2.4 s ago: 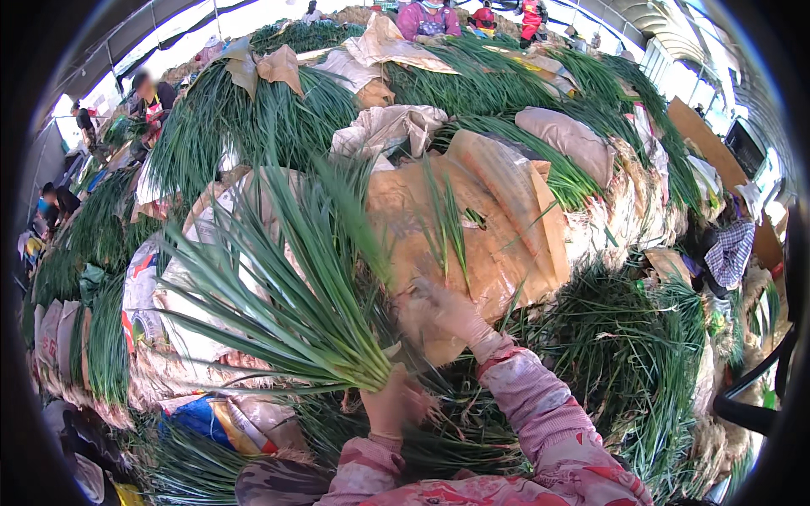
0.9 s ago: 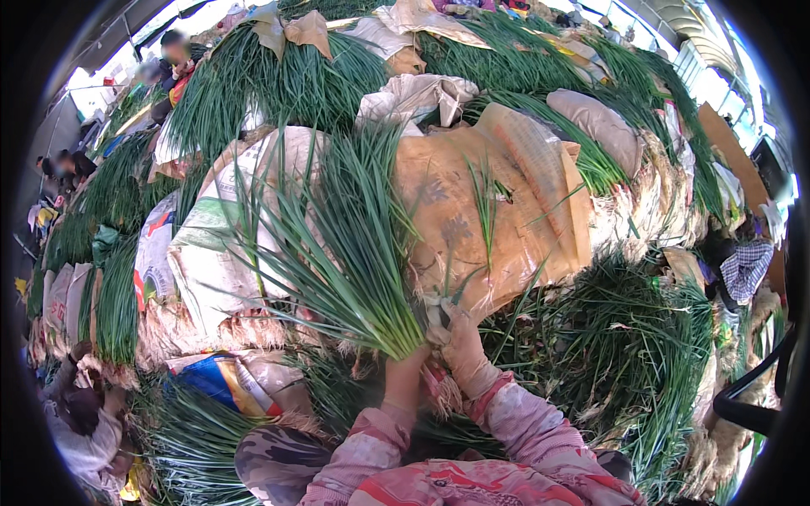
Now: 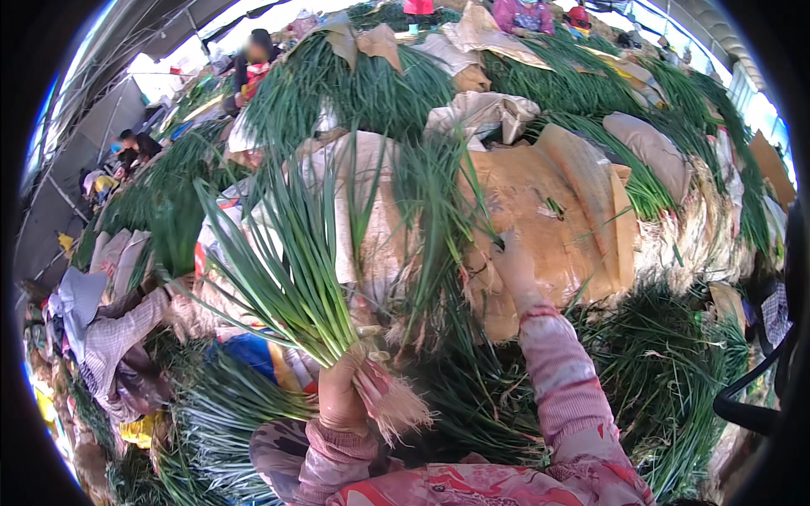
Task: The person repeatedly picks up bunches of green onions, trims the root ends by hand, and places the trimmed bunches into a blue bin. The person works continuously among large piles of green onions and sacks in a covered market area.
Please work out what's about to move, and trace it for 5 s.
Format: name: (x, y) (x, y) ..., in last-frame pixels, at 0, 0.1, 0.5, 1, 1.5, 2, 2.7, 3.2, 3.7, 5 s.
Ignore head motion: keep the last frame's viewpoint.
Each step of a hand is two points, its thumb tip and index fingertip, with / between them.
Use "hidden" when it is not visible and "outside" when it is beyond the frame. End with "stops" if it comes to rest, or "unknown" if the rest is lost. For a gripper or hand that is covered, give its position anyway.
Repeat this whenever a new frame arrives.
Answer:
large bunch of thick green onions: (310, 304) (294, 315) (266, 400) (199, 405) (290, 423) (131, 395) (270, 442) (243, 382) stops
bunch of thin green onions: (437, 215) (437, 215) (437, 215) (437, 215) (437, 215) (437, 215) (437, 215) (437, 215) (437, 215) (463, 283)
left hand: (351, 343)/(366, 350) (336, 360)/(349, 355) (292, 421)/(312, 421) (239, 427)/(257, 422) (351, 470)/(372, 460) (171, 494)/(173, 484) (326, 443)/(337, 445) (326, 467)/(322, 461) (319, 453)/(319, 453) (433, 329)/(421, 307)
right hand: (491, 250)/(500, 246) (471, 261)/(482, 254) (481, 301)/(496, 275) (469, 450)/(469, 434) (444, 504)/(435, 493) (499, 459)/(494, 440) (502, 465)/(499, 450) (466, 442)/(462, 424) (460, 320)/(463, 299) (454, 326)/(452, 325)

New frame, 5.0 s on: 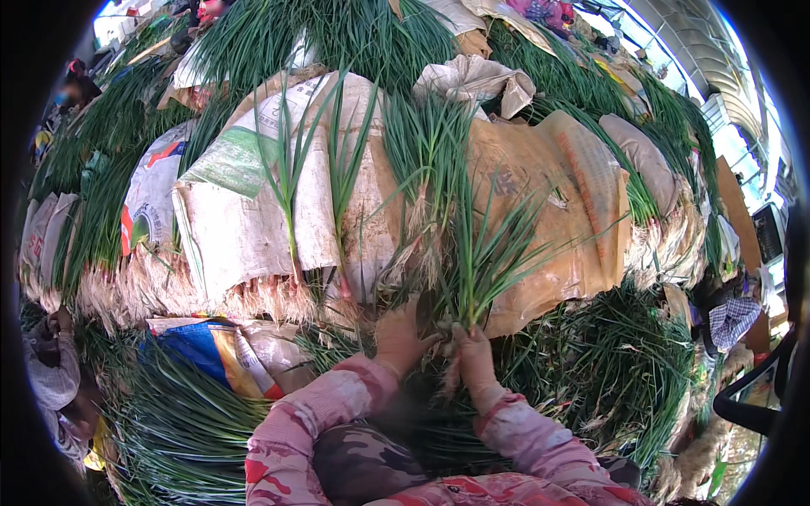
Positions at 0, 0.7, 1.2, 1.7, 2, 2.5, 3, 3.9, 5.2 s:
bunch of thin green onions: (468, 272) (494, 252) (578, 270) (561, 248) (577, 161) (445, 171) (445, 181) (480, 196) (538, 228)
left hand: (427, 323)/(413, 297) (416, 302)/(414, 302) (398, 299)/(398, 290) (438, 283)/(447, 287) (396, 214)/(390, 221) (426, 189)/(416, 192) (423, 225)/(426, 217) (464, 260)/(456, 250) (524, 320)/(520, 285)
right hand: (459, 322)/(454, 319) (465, 288)/(468, 281) (556, 315)/(552, 312) (552, 299)/(543, 295) (553, 202)/(543, 202) (453, 183)/(470, 171) (446, 209)/(450, 200) (495, 269)/(495, 228) (499, 332)/(507, 309)

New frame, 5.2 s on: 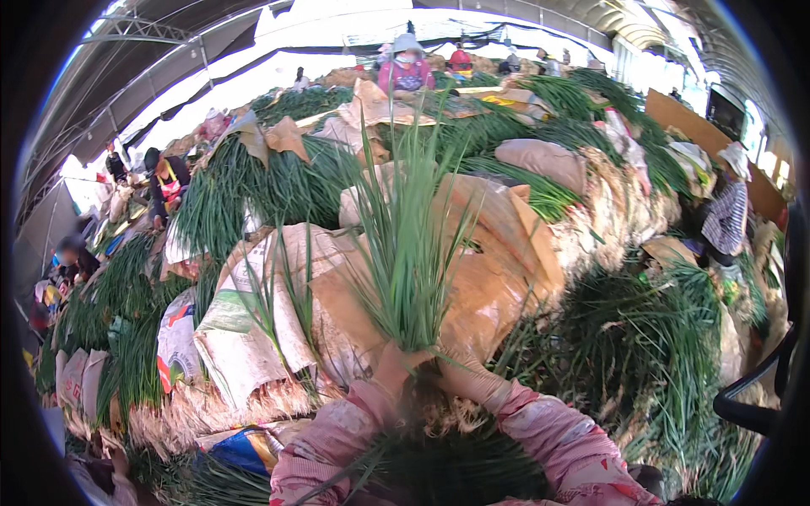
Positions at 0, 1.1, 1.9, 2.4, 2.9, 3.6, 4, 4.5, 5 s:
bunch of thin green onions: (411, 285) (687, 352) (584, 352) (692, 387) hidden hidden (710, 493) (710, 493) hidden
left hand: (439, 352)/(432, 329) (496, 422)/(465, 365) (612, 391)/(598, 316) (674, 425)/(675, 389) unknown
right hand: (429, 368)/(430, 350) (709, 291)/(703, 264) (590, 445)/(628, 288) outside/(658, 400) (708, 491)/(705, 474) unknown

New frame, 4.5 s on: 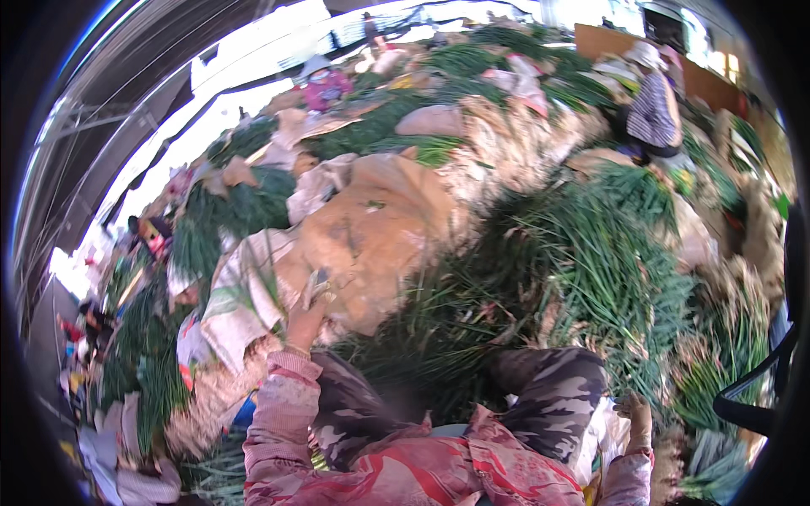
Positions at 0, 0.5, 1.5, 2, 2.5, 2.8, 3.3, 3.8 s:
brown sack sheet: (373, 240) (373, 240) (474, 283) (405, 300) (385, 302) stops
pair of green onion stalks: (259, 291) (259, 291) (258, 305) (282, 303) (234, 333) (199, 469) (260, 478) hidden
left hand: (326, 297)/(318, 277) (290, 370)/(292, 362) (279, 335)/(276, 338) (297, 331)/(304, 339) (251, 360)/(255, 358) (250, 467)/(254, 457) (304, 454)/(310, 447) (334, 454)/(347, 453)
right hand: (633, 389)/(626, 390) (458, 291)/(451, 266) (538, 271)/(537, 267) (431, 294)/(424, 291) (326, 390)/(309, 383) (439, 350)/(421, 348) (394, 343)/(387, 344) (371, 392)/(374, 390)

